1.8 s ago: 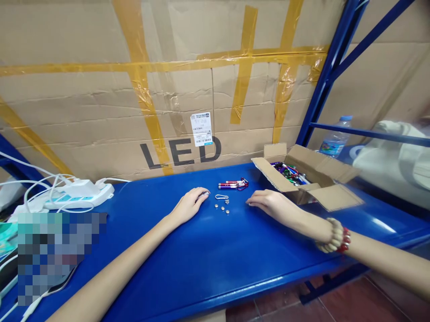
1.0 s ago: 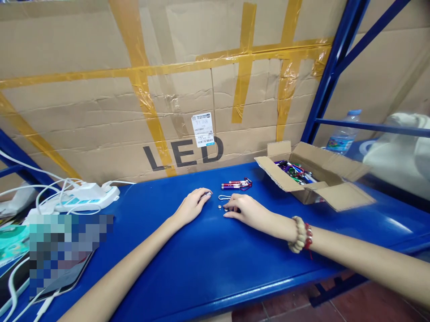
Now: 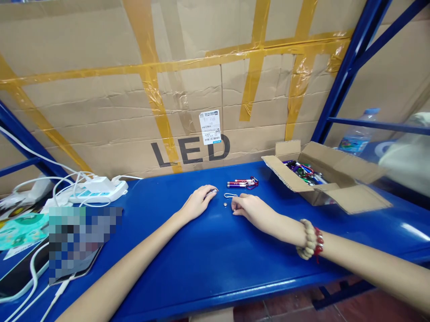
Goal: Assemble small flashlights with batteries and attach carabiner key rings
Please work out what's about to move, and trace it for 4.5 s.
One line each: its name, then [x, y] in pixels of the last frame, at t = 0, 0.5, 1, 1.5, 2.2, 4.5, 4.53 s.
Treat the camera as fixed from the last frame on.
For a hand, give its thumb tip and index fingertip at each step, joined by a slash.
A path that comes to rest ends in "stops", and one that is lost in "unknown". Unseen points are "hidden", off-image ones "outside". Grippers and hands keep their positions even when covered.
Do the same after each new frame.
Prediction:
right hand: [234, 211]/[235, 213] [233, 212]/[233, 212] [230, 207]/[228, 209] [229, 206]/[227, 207] [223, 208]/[220, 201] [316, 183]/[307, 186] [317, 183]/[308, 187]

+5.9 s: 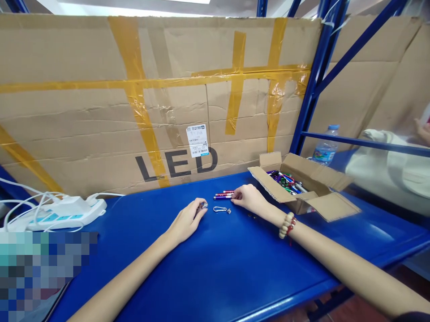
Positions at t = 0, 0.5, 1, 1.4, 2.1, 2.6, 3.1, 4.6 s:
silver mini flashlight body: [202, 206] [204, 211] [205, 215] [210, 218] [214, 221] [215, 223] [216, 224] [211, 219]
button cell battery: [250, 215] [250, 215] [250, 215] [250, 215] [250, 215] [240, 211] [240, 212] [214, 216]
left hand: [206, 209]/[207, 206] [209, 214]/[210, 211] [212, 218]/[210, 217] [214, 222]/[212, 219] [217, 224]/[216, 220] [218, 227]/[214, 224] [218, 227]/[214, 225] [212, 222]/[209, 225]
right hand: [234, 199]/[233, 201] [211, 209]/[209, 208] [210, 211]/[209, 213] [212, 211]/[213, 213] [249, 220]/[246, 211] [241, 215]/[239, 210] [243, 213]/[241, 215] [219, 219]/[215, 216]

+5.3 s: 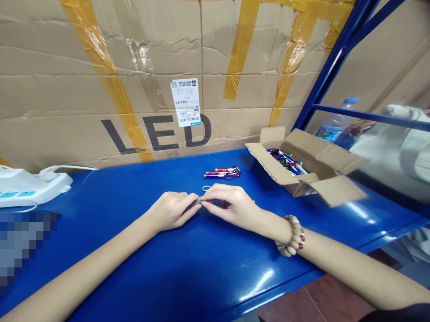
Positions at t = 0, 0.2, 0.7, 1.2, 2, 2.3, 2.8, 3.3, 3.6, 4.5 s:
silver mini flashlight body: [196, 202] [197, 202] [198, 200] [195, 203] [198, 206] [201, 206] [202, 203] [204, 198] [205, 201] [207, 210]
flashlight end cap: [220, 191] [220, 191] [220, 191] [220, 191] hidden hidden hidden [219, 190] [221, 193] [214, 209]
button cell battery: hidden hidden hidden [230, 199] [203, 202] [205, 201] [204, 201] hidden hidden hidden
left hand: [199, 205]/[194, 207] [200, 206]/[194, 208] [200, 205]/[196, 204] [200, 204]/[194, 207] [205, 204]/[200, 212] [207, 207]/[203, 212] [205, 205]/[203, 209] [204, 200]/[206, 201] [202, 201]/[209, 205] [207, 211]/[209, 216]
right hand: [205, 205]/[199, 204] [207, 201]/[203, 199] [250, 211]/[248, 199] [230, 204]/[229, 202] [206, 202]/[207, 200] [207, 201]/[208, 200] [207, 207]/[206, 205] [220, 194]/[219, 192] [221, 194]/[223, 194] [209, 209]/[217, 208]

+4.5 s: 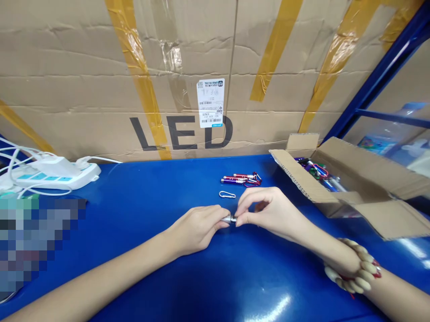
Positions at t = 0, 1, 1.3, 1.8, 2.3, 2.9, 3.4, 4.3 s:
silver mini flashlight body: [226, 219] [223, 210] [225, 212] [218, 206] [225, 221] [224, 214] stops
flashlight end cap: [234, 219] [231, 209] [230, 212] [222, 206] [230, 220] [229, 212] stops
left hand: [226, 221]/[227, 226] [221, 213]/[230, 209] [223, 215]/[231, 212] [216, 208]/[220, 214] [224, 222]/[225, 225] [222, 217]/[231, 212] [223, 216]/[231, 217] [224, 215]/[230, 213]
right hand: [230, 219]/[238, 220] [233, 216]/[233, 208] [239, 212]/[234, 212] [223, 206]/[225, 210] [226, 228]/[234, 223] [224, 217]/[236, 223] [235, 213]/[231, 215] [229, 215]/[228, 215]

